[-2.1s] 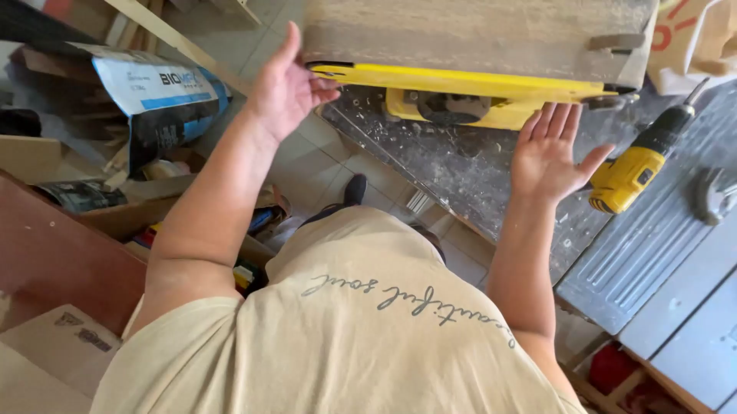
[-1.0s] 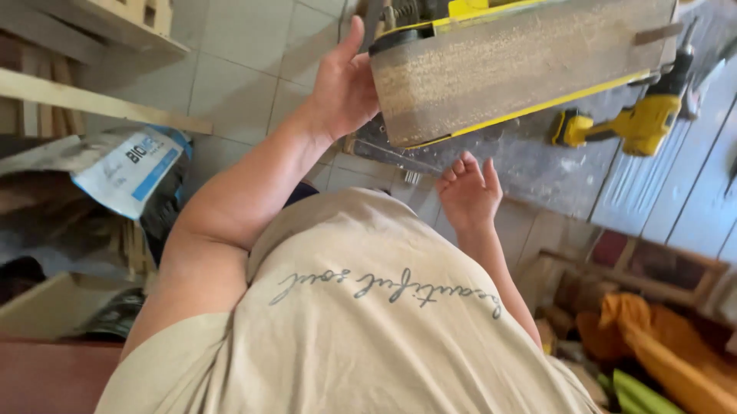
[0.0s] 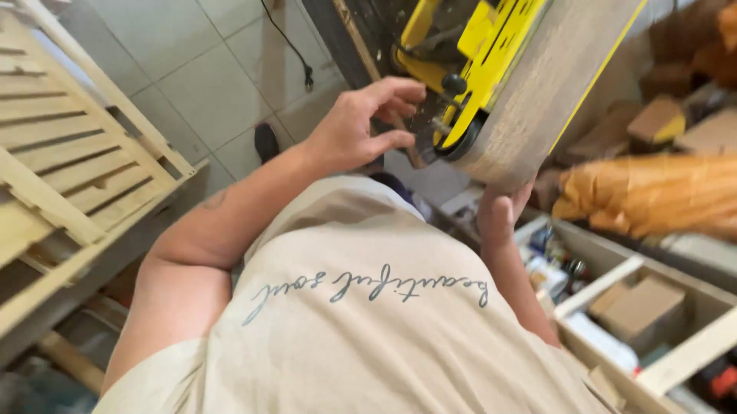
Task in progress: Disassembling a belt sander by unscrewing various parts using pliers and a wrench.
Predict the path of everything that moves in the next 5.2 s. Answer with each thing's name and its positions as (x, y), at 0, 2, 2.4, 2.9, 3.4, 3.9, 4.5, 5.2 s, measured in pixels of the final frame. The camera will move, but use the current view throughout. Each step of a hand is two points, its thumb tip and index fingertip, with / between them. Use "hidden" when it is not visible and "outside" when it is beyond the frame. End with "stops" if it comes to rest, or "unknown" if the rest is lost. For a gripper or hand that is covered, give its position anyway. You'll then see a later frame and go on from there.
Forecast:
left hand: (419, 143)/(425, 88) (489, 12)/(482, 16) unknown
right hand: (504, 200)/(535, 156) (502, 116)/(508, 98) (485, 117)/(508, 104) (435, 124)/(501, 112) (429, 122)/(502, 113) (416, 115)/(505, 105) (427, 111)/(502, 105) (427, 109)/(504, 103)

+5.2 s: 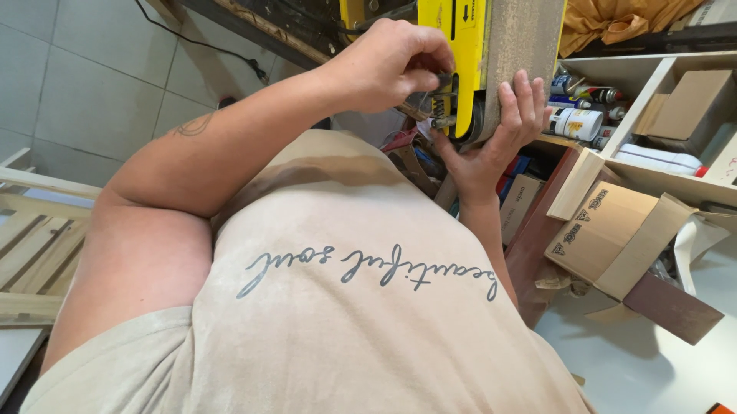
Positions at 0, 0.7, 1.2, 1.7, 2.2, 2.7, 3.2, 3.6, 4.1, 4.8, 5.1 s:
left hand: (439, 80)/(445, 70) (435, 84)/(444, 67) (441, 83)/(449, 68) (441, 85)/(449, 65) (446, 86)/(447, 76) (447, 94)/(445, 75) (454, 89)/(444, 74) (445, 87)/(449, 77) (438, 86)/(430, 78) (458, 83)/(444, 75) (457, 84)/(443, 75)

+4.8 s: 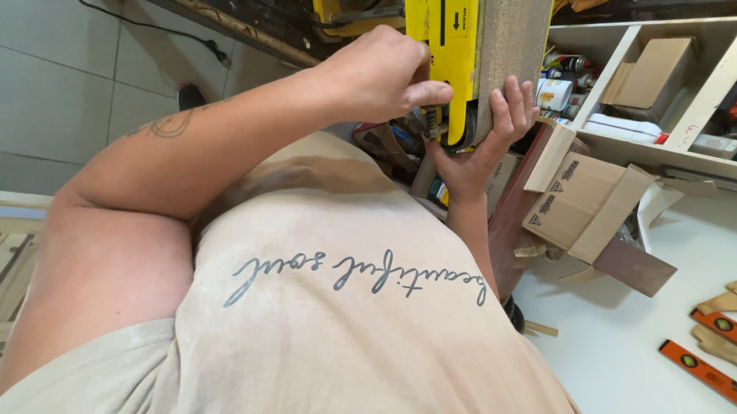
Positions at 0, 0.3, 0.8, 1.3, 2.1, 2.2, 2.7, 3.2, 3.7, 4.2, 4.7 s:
left hand: (448, 93)/(431, 81) (445, 93)/(430, 81) (442, 94)/(434, 84) (445, 93)/(429, 84) (463, 86)/(425, 77) (460, 90)/(430, 79) (380, 85)/(371, 93) (235, 140)/(244, 139) (228, 140)/(237, 138) (235, 140)/(239, 138) (246, 143)/(250, 142)
right hand: (431, 125)/(494, 95) (430, 125)/(494, 95) (432, 128)/(495, 94) (431, 146)/(496, 91) (432, 145)/(498, 89) (432, 145)/(498, 89) (451, 93)/(438, 74) (446, 95)/(441, 83) (434, 93)/(443, 82) (456, 103)/(430, 79) (451, 83)/(454, 64)

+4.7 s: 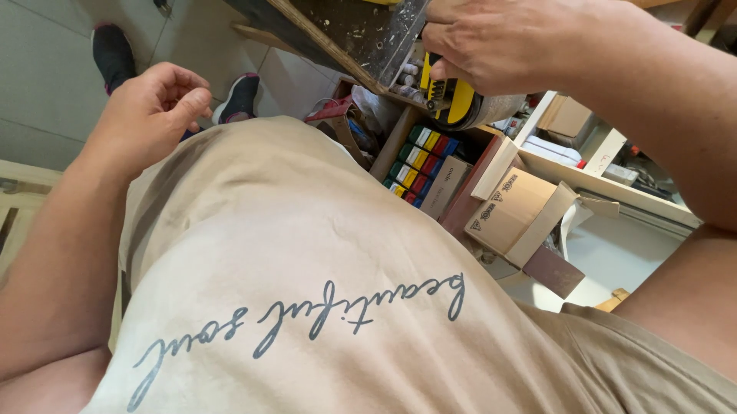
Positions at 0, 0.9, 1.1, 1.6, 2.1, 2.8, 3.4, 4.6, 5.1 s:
left hand: (203, 94)/(206, 95) (228, 98)/(225, 92) (298, 92)/(288, 87) (453, 66)/(444, 59) (446, 78)/(443, 64) (442, 78)/(436, 64) (448, 58)/(430, 59) (441, 60)/(429, 45) (455, 55)/(433, 50)
right hand: (451, 69)/(456, 50) (455, 36)/(443, 27) outside (496, 120)/(512, 106) (472, 130)/(513, 112) (435, 130)/(531, 104) (466, 135)/(535, 102) stops

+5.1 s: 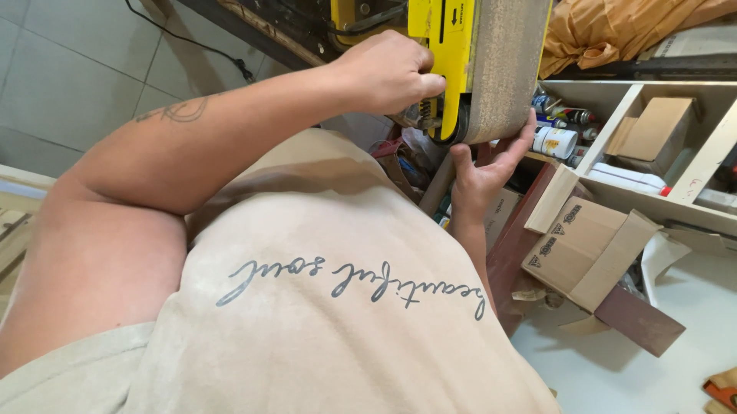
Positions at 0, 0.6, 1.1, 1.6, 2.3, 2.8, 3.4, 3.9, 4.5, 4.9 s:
left hand: (444, 81)/(431, 80) (449, 83)/(436, 77) (440, 86)/(433, 78) (449, 88)/(428, 82) (436, 88)/(427, 81) (458, 73)/(416, 79) (454, 53)/(418, 72) (452, 58)/(425, 62) (413, 50)/(424, 11) (410, 43)/(423, 8)
right hand: (461, 149)/(532, 112) (461, 150)/(530, 112) (459, 151)/(528, 114) (461, 151)/(531, 113) (460, 150)/(531, 115) (460, 151)/(531, 115) (461, 152)/(531, 114) (464, 152)/(532, 114) (447, 149)/(528, 116) (436, 153)/(529, 129)

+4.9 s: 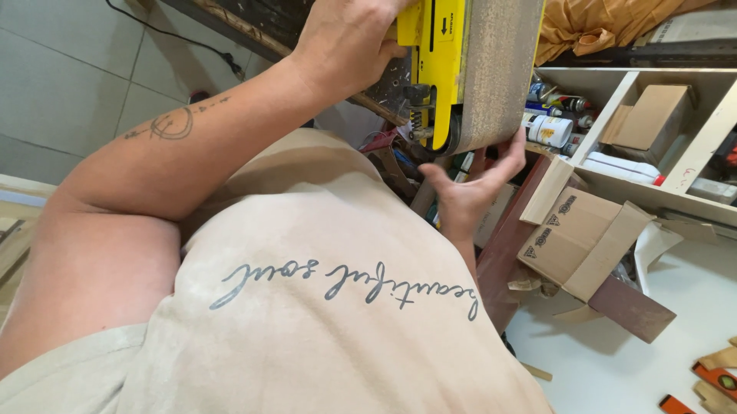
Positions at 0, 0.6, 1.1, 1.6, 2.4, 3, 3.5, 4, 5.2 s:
black adjustment knob: (418, 93) (418, 93) (420, 90) (419, 83) (420, 94) (427, 85) (415, 75) (415, 82) (418, 87)
left hand: (400, 43)/(412, 7) (393, 32)/(417, 6) (410, 105)/(428, 84) (428, 88)/(398, 92) (408, 100)/(406, 87) (418, 96)/(411, 79) (411, 97)/(395, 86) (400, 106)/(404, 78) (412, 104)/(396, 96)
right hand: (430, 157)/(523, 129) (425, 138)/(521, 131) (424, 144)/(525, 131) (416, 142)/(530, 124) (412, 136)/(526, 133) stops

